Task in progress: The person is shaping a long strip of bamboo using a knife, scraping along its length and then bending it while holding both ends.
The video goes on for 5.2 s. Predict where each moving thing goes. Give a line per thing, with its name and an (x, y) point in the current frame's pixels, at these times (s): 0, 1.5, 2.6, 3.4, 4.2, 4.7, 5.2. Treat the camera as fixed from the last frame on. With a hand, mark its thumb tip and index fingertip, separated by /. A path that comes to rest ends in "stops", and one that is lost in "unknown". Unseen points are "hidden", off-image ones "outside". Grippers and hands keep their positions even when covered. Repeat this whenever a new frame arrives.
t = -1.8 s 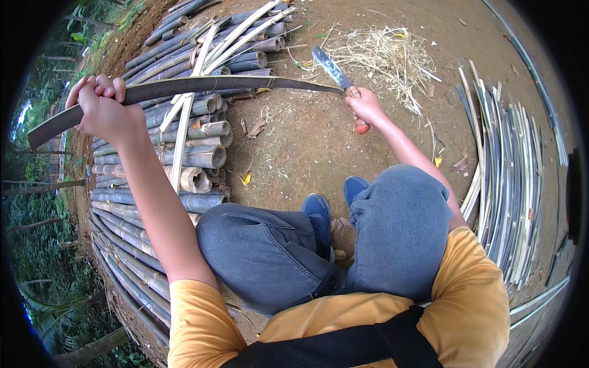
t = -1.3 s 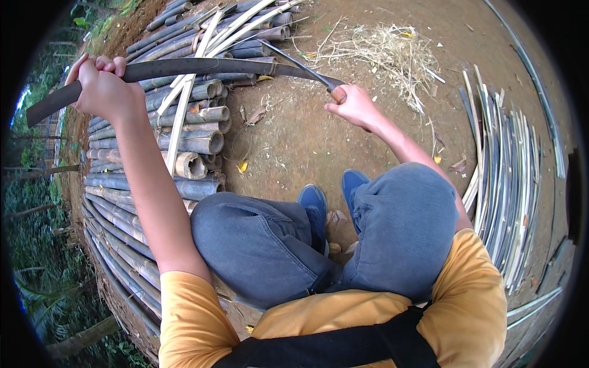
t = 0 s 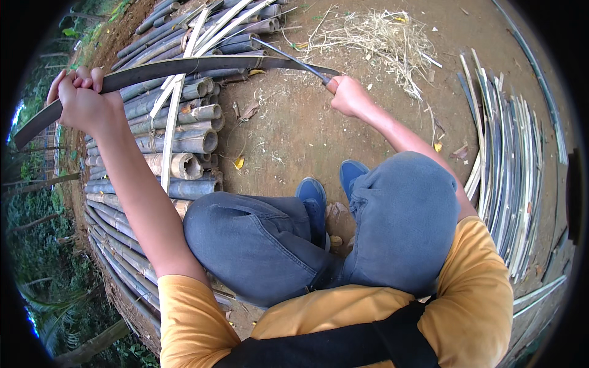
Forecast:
long bamboo strip: (177, 65) (190, 66) (193, 70) (177, 59) (183, 50) (188, 58) (189, 56)
knife with reddish wooden handle: (306, 67) (320, 79) (348, 89) (321, 56) (310, 66) (292, 67) (287, 68)
left hand: (72, 74)/(68, 74) (65, 76)/(61, 80) (65, 80)/(62, 83) (54, 101)/(59, 87) (48, 93)/(60, 83) (51, 98)/(61, 94) (52, 93)/(61, 88)
right hand: (332, 87)/(336, 93) (342, 97)/(343, 101) (358, 103)/(359, 107) (337, 89)/(344, 87) (333, 98)/(334, 95) (330, 92)/(330, 95) (320, 91)/(320, 91)

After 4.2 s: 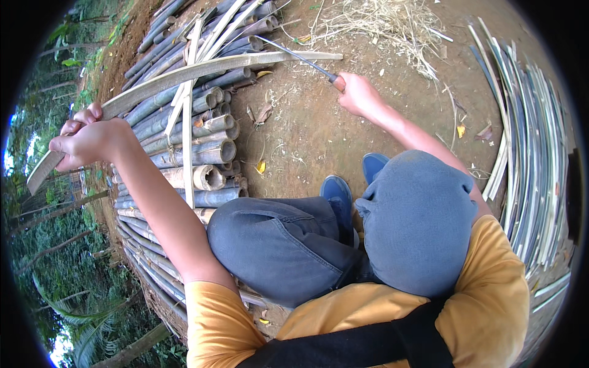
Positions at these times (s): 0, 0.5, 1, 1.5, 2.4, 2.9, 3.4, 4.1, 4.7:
long bamboo strip: (173, 78) (180, 83) (181, 81) (176, 79) (182, 81) (187, 84) (188, 78) (192, 81) (193, 79)
knife with reddish wooden handle: (311, 63) (293, 68) (288, 70) (297, 69) (327, 66) (298, 73) (327, 61) (318, 61) (350, 65)
left hand: (53, 152)/(62, 139) (57, 154)/(66, 147) (57, 150)/(65, 143) (56, 139)/(60, 141) (61, 148)/(62, 149) (67, 150)/(66, 155) (66, 146)/(64, 150) (72, 146)/(71, 151) (66, 147)/(66, 152)
right hand: (341, 93)/(342, 90) (337, 88)/(337, 90) (327, 87)/(327, 87) (328, 92)/(330, 91) (347, 94)/(348, 91) (337, 93)/(334, 92) (343, 79)/(343, 82) (337, 80)/(335, 81) (357, 80)/(358, 82)

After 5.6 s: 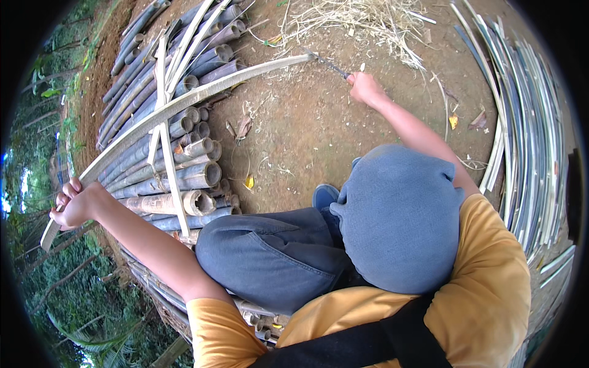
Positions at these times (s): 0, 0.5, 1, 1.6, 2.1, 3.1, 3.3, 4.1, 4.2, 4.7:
knife with reddish wooden handle: (337, 69) (318, 65) (336, 65) (334, 65) (338, 70) (327, 69) (305, 71) (320, 67) (321, 66) (332, 66)
right hand: (349, 81)/(351, 82) (340, 74)/(344, 79) (347, 75)/(348, 79) (343, 74)/(345, 77) (351, 78)/(354, 81) (339, 83)/(340, 85) (327, 89)/(329, 92) (336, 84)/(334, 84) (334, 82)/(333, 81) (343, 77)/(346, 81)

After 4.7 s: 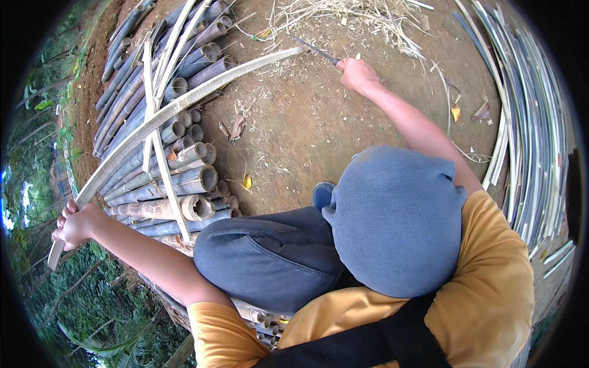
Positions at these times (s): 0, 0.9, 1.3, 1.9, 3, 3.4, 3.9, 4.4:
long bamboo strip: (160, 118) (158, 121) (158, 118) (158, 119) (73, 154) (61, 180) (104, 40) outside
knife with reddish wooden handle: (328, 57) (315, 63) (334, 62) (325, 66) (363, 117) stops
right hand: (340, 68)/(343, 72) (340, 74)/(344, 77) (347, 71)/(351, 74) (344, 82)/(347, 86) (381, 52)/(379, 31) (248, 64)/(226, 33) (233, 22)/(234, 13) outside

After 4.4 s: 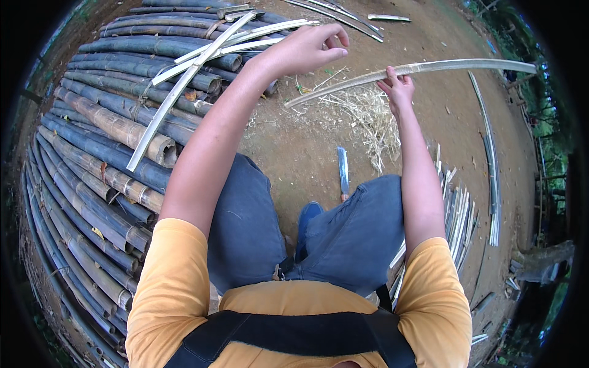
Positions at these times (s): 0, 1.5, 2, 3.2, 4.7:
long bamboo strip: (405, 70) (267, 32) (250, 66) (245, 67) (251, 65)
knife with reddish wooden handle: (343, 178) (343, 178) (343, 178) (355, 165) (376, 107)
left hand: (345, 51)/(342, 43) (269, 19)/(274, 22) (224, 47)/(234, 50) (200, 39)/(220, 47) (210, 32)/(234, 48)
right hand: (389, 67)/(392, 69) (316, 69)/(309, 82) (366, 180)/(367, 187) (358, 201)/(357, 204) (364, 122)/(370, 124)

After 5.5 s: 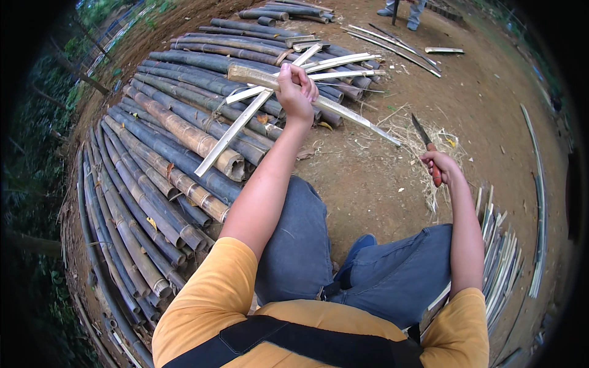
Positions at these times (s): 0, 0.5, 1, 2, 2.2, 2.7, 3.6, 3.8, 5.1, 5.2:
long bamboo strip: (318, 99) (320, 100) (324, 102) (327, 102) (333, 107) (325, 106) (323, 104) (324, 103) (318, 99) (319, 101)
knife with reddish wooden handle: (428, 146) (428, 146) (428, 146) (384, 142) (373, 135) (368, 137) (374, 140) (379, 141) (383, 147) (384, 148)
left hand: (281, 64)/(302, 79) (278, 65)/(300, 79) (287, 68)/(307, 83) (309, 67)/(314, 90) (310, 68)/(315, 92) (294, 67)/(304, 89) (295, 66)/(304, 88) (298, 66)/(306, 87) (284, 61)/(296, 83) (288, 59)/(300, 81)
right hand: (422, 157)/(427, 159) (423, 159)/(425, 162) (421, 152)/(426, 156) (392, 175)/(395, 171) (386, 172)/(388, 170) (382, 165)/(384, 168) (387, 164)/(389, 166) (389, 163)/(390, 165) (390, 168)/(391, 171) (392, 167)/(393, 170)

